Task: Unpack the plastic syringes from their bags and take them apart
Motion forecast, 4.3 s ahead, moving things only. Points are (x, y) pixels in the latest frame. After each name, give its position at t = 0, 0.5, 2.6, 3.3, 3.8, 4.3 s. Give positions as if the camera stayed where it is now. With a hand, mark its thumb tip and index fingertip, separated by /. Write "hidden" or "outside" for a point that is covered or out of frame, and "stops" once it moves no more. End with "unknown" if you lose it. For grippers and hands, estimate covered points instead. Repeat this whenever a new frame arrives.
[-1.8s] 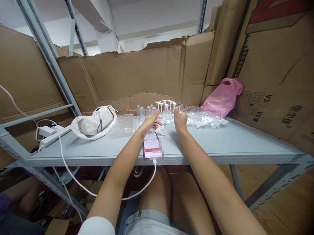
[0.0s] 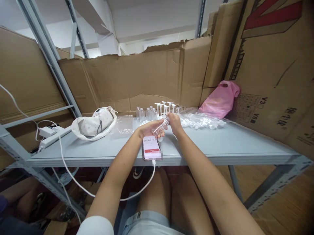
clear syringe barrel: (160, 128) (164, 121) (138, 109) stops
white syringe plunger: (168, 120) hidden (166, 112) (165, 111) (163, 111) (162, 110)
left hand: (164, 119)/(167, 130) (170, 126)/(166, 117) (140, 109)/(137, 106) (140, 115)/(136, 111) (144, 115)/(141, 111) (146, 113)/(141, 108)

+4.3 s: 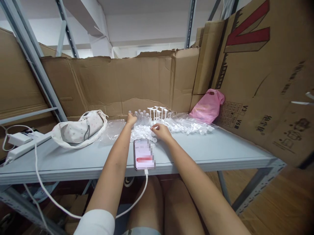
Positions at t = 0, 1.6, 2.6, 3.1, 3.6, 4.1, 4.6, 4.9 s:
clear plastic bag: hidden (182, 123) (155, 110) (143, 112) (147, 113) (153, 116) stops
clear syringe barrel: hidden hidden (163, 116) (148, 114) (153, 119) (157, 120) (159, 120) (160, 119)
white syringe plunger: hidden hidden (150, 114) (139, 115) (143, 119) (147, 123) (149, 123) (150, 123)
left hand: (138, 117)/(134, 113) (147, 127)/(149, 126) (141, 116)/(135, 105) (138, 114)/(141, 115) (134, 111)/(140, 114) (134, 115)/(127, 109) (127, 116)/(125, 110) (135, 119)/(136, 114)
right hand: (150, 129)/(152, 130) (185, 125)/(184, 126) (173, 109)/(174, 113) (165, 108)/(161, 113) (160, 116)/(162, 117) (165, 115)/(167, 116) (168, 113)/(169, 114) (170, 112)/(171, 114)

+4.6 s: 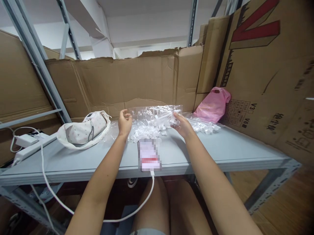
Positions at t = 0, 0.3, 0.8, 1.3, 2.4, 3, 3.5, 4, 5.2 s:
clear plastic bag: (155, 116) (157, 115) (158, 117) (157, 120) (163, 117) (164, 117) (169, 109) (161, 104) (172, 102)
clear syringe barrel: (163, 119) (164, 119) (163, 120) (158, 122) (148, 123) (148, 123) (132, 112) (135, 112) (130, 127)
white syringe plunger: (154, 123) (154, 123) (151, 124) (146, 128) (137, 123) (139, 123) (124, 118) (127, 116) hidden
white syringe nozzle tip: hidden hidden hidden hidden hidden (158, 123) (139, 107) (142, 106) hidden
left hand: (131, 116)/(129, 111) (139, 119)/(140, 114) (141, 125)/(140, 124) (145, 124)/(149, 117) (135, 124)/(136, 118) (140, 122)/(139, 122) (120, 115)/(121, 115) (126, 115)/(126, 115) (134, 129)/(132, 128)
right hand: (173, 113)/(173, 114) (175, 112)/(175, 113) (174, 112)/(174, 112) (174, 113)/(173, 112) (183, 112)/(180, 112) (183, 110)/(180, 111) (189, 105)/(186, 106) (172, 96)/(170, 96) (198, 96)/(192, 96)

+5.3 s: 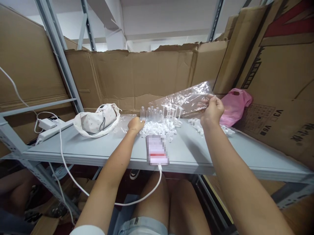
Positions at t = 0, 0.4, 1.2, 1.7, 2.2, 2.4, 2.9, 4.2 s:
clear plastic bag: (184, 101) (176, 134) (161, 138) (161, 110) (161, 101) (160, 104) (166, 113) (126, 123)
left hand: (144, 122)/(141, 123) (149, 108)/(155, 115) (150, 111)/(149, 111) (153, 113)/(153, 116) (152, 115)/(150, 115) (154, 115)/(151, 116) (160, 119)/(157, 113) (116, 128)/(114, 119)
right hand: (213, 97)/(208, 97) (180, 111)/(179, 109) (166, 120)/(169, 123) (164, 123)/(166, 125) (170, 121)/(172, 108) (167, 125)/(165, 112) (167, 122)/(165, 113) (169, 124)/(167, 113)

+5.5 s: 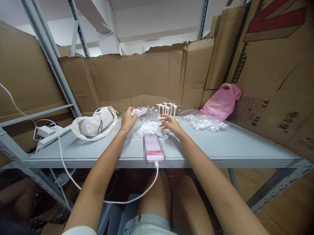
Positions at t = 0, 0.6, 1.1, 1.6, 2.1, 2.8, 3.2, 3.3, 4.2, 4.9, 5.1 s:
clear syringe barrel: (140, 112) (168, 108) (169, 115) (167, 116) (166, 115) (163, 117) (165, 116) (164, 116) (165, 115) (169, 116) (168, 120)
white syringe plunger: (133, 113) (177, 101) (181, 108) (182, 111) (181, 112) (180, 113) (180, 113) (180, 113) (182, 114) (184, 116) (182, 115)
white syringe nozzle tip: (146, 110) (160, 112) (159, 119) (158, 119) (157, 118) (153, 118) (154, 119) (153, 121) (152, 121) hidden hidden
left hand: (135, 114)/(135, 111) (167, 112)/(167, 102) (163, 122)/(161, 117) (162, 120)/(159, 121) (159, 115)/(156, 122) (152, 111)/(154, 121) (154, 113)/(155, 120) (152, 112)/(155, 120) (151, 110)/(149, 122) (161, 127)/(163, 113) (165, 128)/(168, 116)
right hand: (161, 121)/(160, 116) (162, 116)/(162, 114) (165, 114)/(167, 115) (172, 108)/(170, 114) (169, 111)/(168, 114) (167, 114)/(168, 115) (168, 113)/(170, 114) (168, 113)/(170, 114) (170, 114)/(171, 114) (175, 109)/(173, 113) (180, 107)/(171, 114)

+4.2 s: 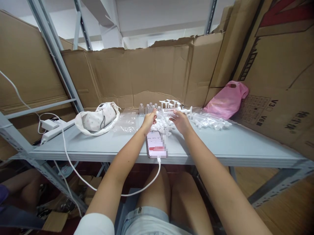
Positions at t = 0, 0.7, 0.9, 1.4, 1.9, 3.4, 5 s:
clear syringe barrel: (168, 112) (172, 113) (172, 117) (172, 118) (171, 116) (143, 105) hidden
left hand: (154, 106)/(152, 118) (164, 123)/(166, 110) (168, 124)/(171, 113) (172, 125)/(170, 114) (171, 121)/(168, 113) (139, 102)/(139, 106) unknown
right hand: (174, 111)/(175, 111) (179, 106)/(177, 110) (184, 104)/(175, 111) (182, 104)/(175, 113) (182, 105)/(175, 111) (179, 106)/(181, 109) (179, 118)/(179, 118)

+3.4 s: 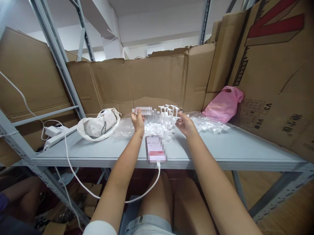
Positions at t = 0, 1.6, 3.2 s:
right hand: (178, 111)/(179, 114) (179, 122)/(178, 123) (178, 116)/(178, 117)

